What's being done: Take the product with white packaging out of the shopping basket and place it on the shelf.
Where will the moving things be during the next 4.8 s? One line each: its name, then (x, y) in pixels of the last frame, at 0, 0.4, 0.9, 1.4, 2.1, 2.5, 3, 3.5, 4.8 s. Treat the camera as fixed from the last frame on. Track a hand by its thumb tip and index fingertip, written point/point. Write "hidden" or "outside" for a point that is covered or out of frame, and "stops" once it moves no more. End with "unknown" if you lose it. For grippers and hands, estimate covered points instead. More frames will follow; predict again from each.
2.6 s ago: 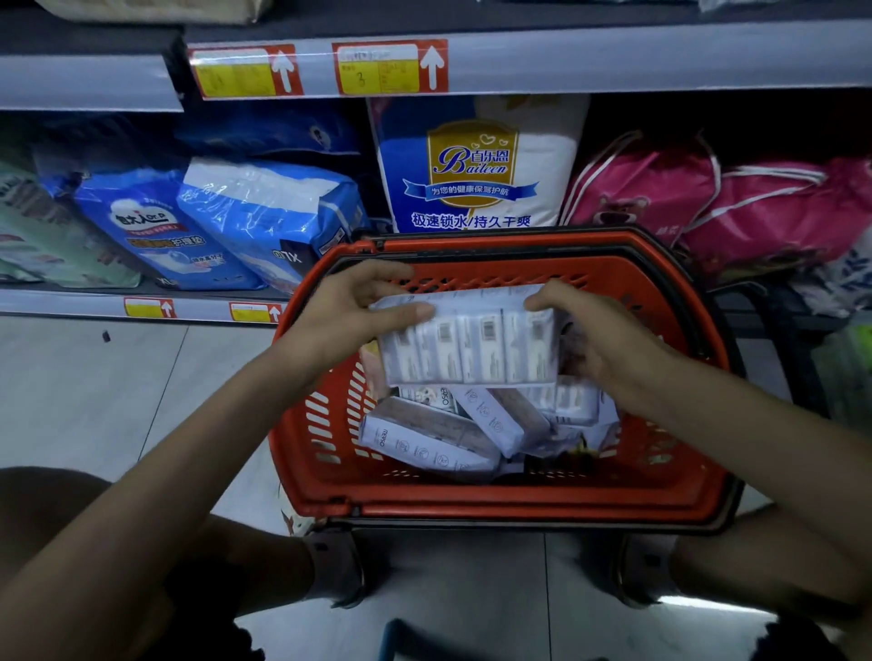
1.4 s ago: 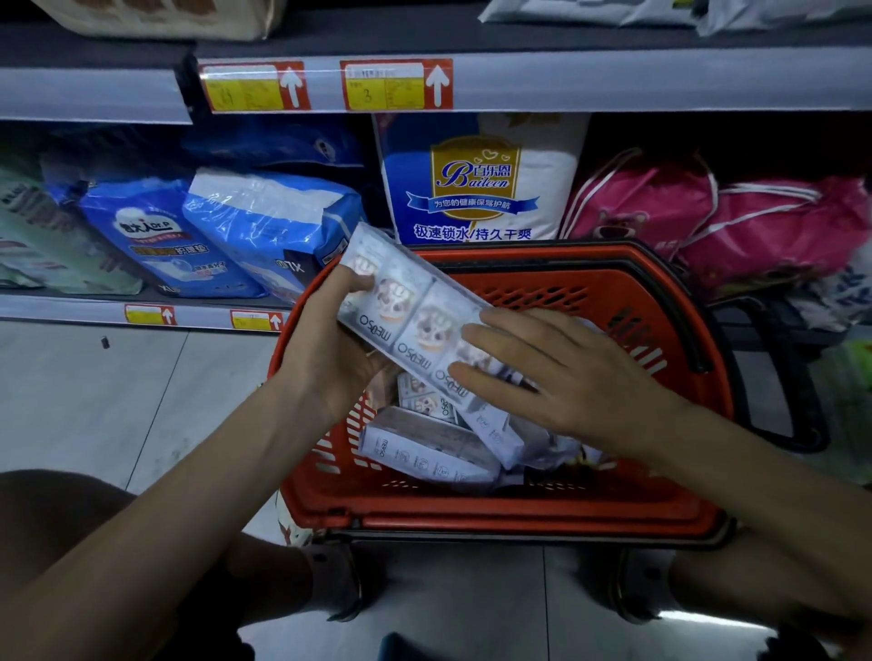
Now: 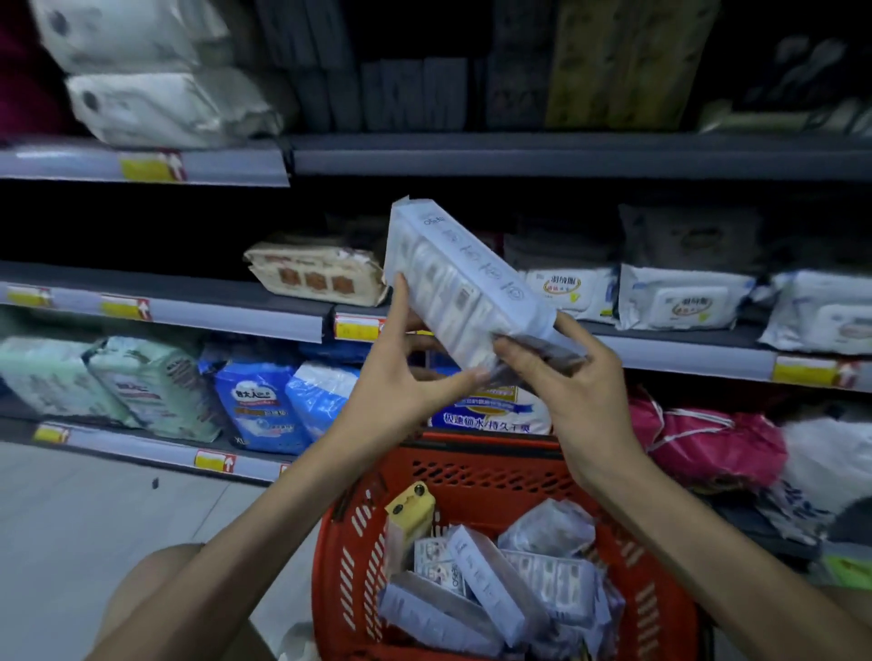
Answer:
white tissue multipack: (470, 289) (401, 139) (363, 15) (365, 23) (361, 14) stops
white tissue multipack: (496, 583) (496, 583) (496, 583) (496, 583) (496, 583) (496, 583) (496, 583) (487, 565) (489, 512)
left hand: (483, 370)/(400, 269) (437, 247)/(385, 133) (367, 110)/(358, 23) (356, 73)/(343, 22) (377, 104)/(350, 52) (415, 219)/(385, 127) (470, 458)/(459, 382) (478, 594)/(477, 524) (463, 509)/(456, 519)
right hand: (501, 347)/(512, 306) (434, 223)/(436, 146) (370, 76)/(381, 15) (385, 60)/(386, 62) (402, 101)/(447, 45) (432, 215)/(494, 115) (524, 505)/(528, 391) (501, 618)/(511, 578) (520, 523)/(516, 517)

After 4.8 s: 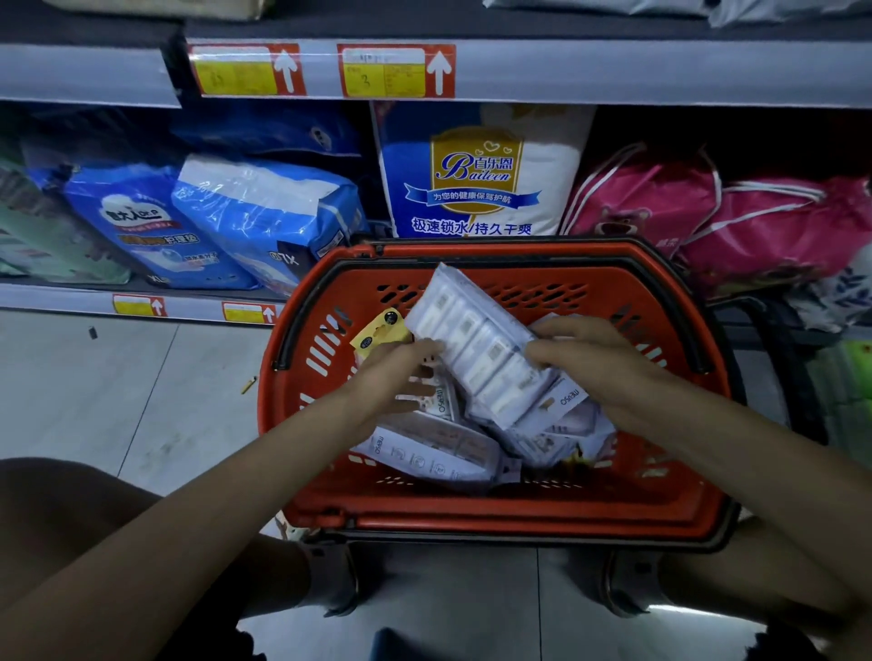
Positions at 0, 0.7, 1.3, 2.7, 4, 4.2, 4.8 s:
white tissue multipack: (480, 346) (425, 312) (411, 259) hidden hidden hidden hidden
left hand: (445, 342)/(437, 352) (388, 266)/(429, 281) (367, 211)/(427, 221) unknown
right hand: (521, 354)/(515, 347) (491, 400)/(459, 349) (496, 307)/(462, 278) unknown

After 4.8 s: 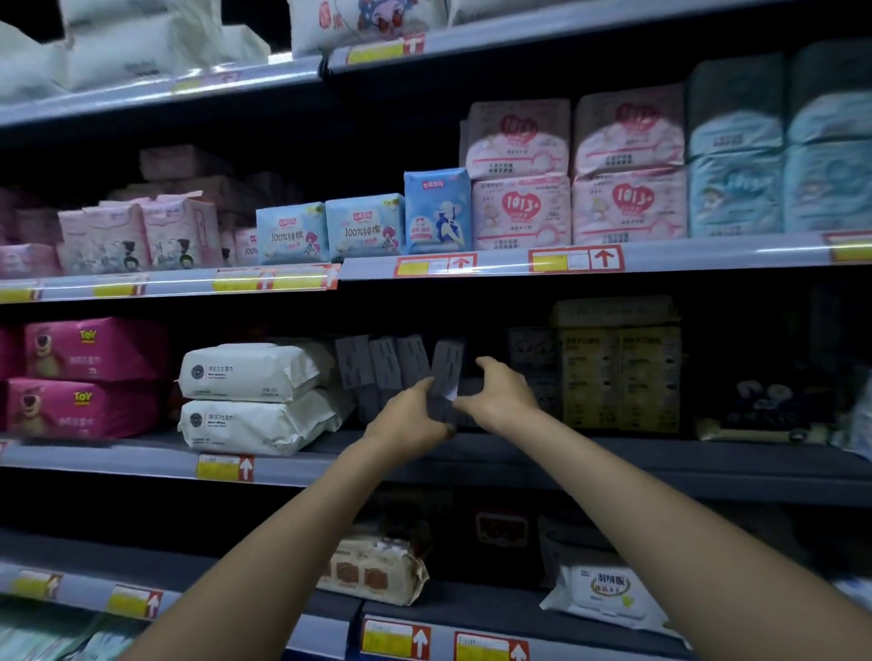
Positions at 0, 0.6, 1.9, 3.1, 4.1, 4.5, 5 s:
left hand: (457, 427)/(429, 373) (495, 564)/(467, 471) outside outside outside outside outside
right hand: (455, 395)/(477, 363) (533, 580)/(548, 455) outside outside outside outside outside

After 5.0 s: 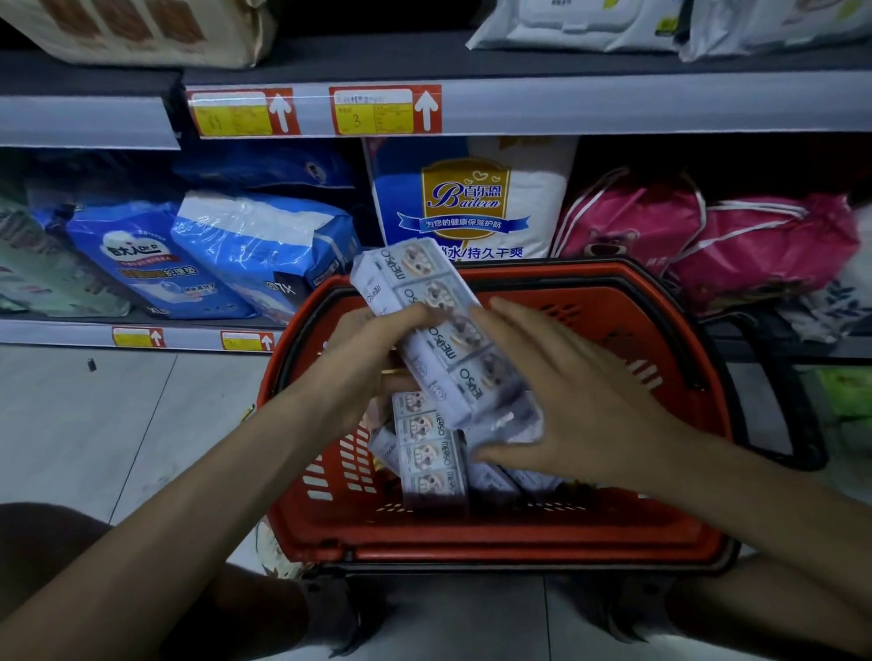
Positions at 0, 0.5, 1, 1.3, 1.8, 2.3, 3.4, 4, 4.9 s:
white tissue multipack: (439, 334) (499, 304) (483, 257) (375, 109) hidden hidden hidden hidden hidden
left hand: (437, 319)/(443, 311) (408, 274)/(429, 309) (402, 261)/(406, 288) (353, 176)/(384, 184) unknown
right hand: (476, 457)/(482, 303) (513, 328)/(513, 316) (511, 286)/(521, 251) (422, 268)/(433, 135) unknown

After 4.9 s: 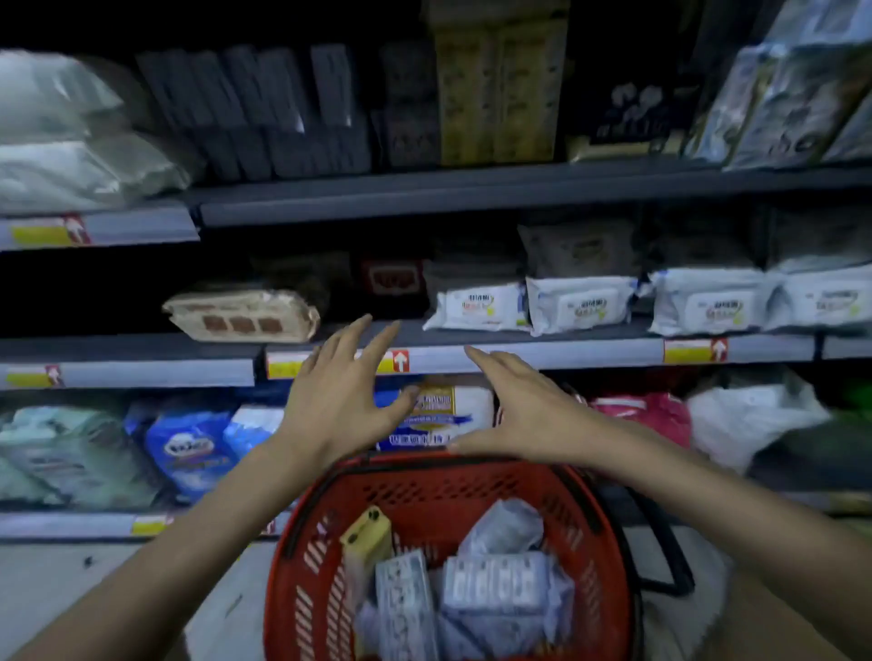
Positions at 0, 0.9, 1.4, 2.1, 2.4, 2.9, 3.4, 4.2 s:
white tissue multipack: (496, 583) (496, 583) (481, 580) (465, 542) (449, 517) (438, 505) (426, 503) (384, 473)
left hand: (418, 384)/(395, 321) (439, 637)/(441, 578) (413, 644)/(416, 609) (415, 575)/(408, 551) (390, 487)/(403, 504) (395, 488)/(396, 493) (376, 483)/(393, 502) (352, 444)/(370, 454)
right hand: (443, 447)/(466, 341) (523, 617)/(500, 542) (523, 610)/(509, 540) (475, 536)/(478, 515) (474, 496)/(471, 506) (472, 484)/(473, 495) (467, 515)/(455, 476) (432, 497)/(424, 454)

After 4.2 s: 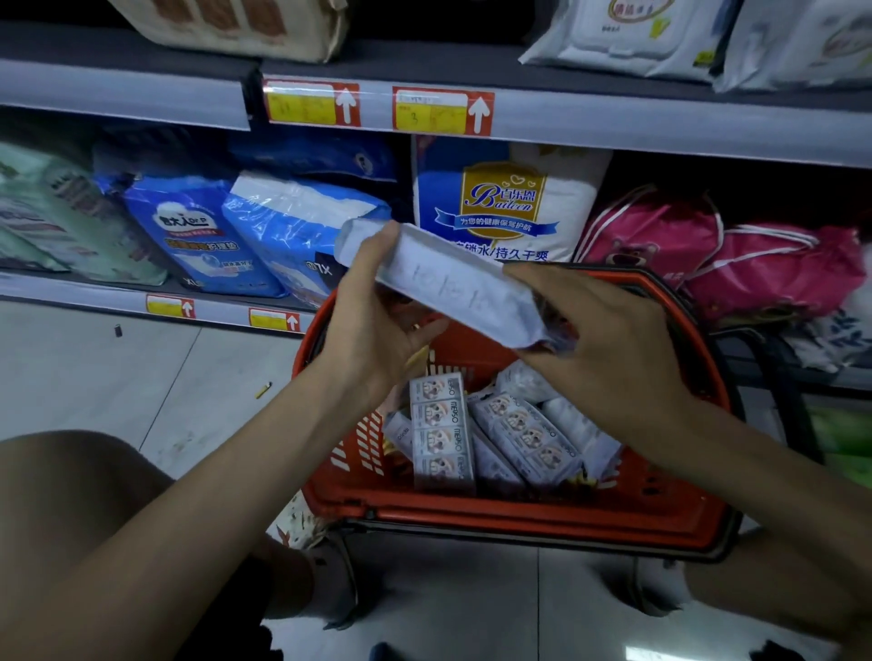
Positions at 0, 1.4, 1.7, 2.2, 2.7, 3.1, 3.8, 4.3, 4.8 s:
white tissue multipack: (447, 284) hidden hidden outside outside outside hidden hidden hidden
white tissue multipack: (553, 362) (553, 362) (553, 362) (553, 362) (553, 362) (553, 362) (553, 362) (540, 373) (538, 318)

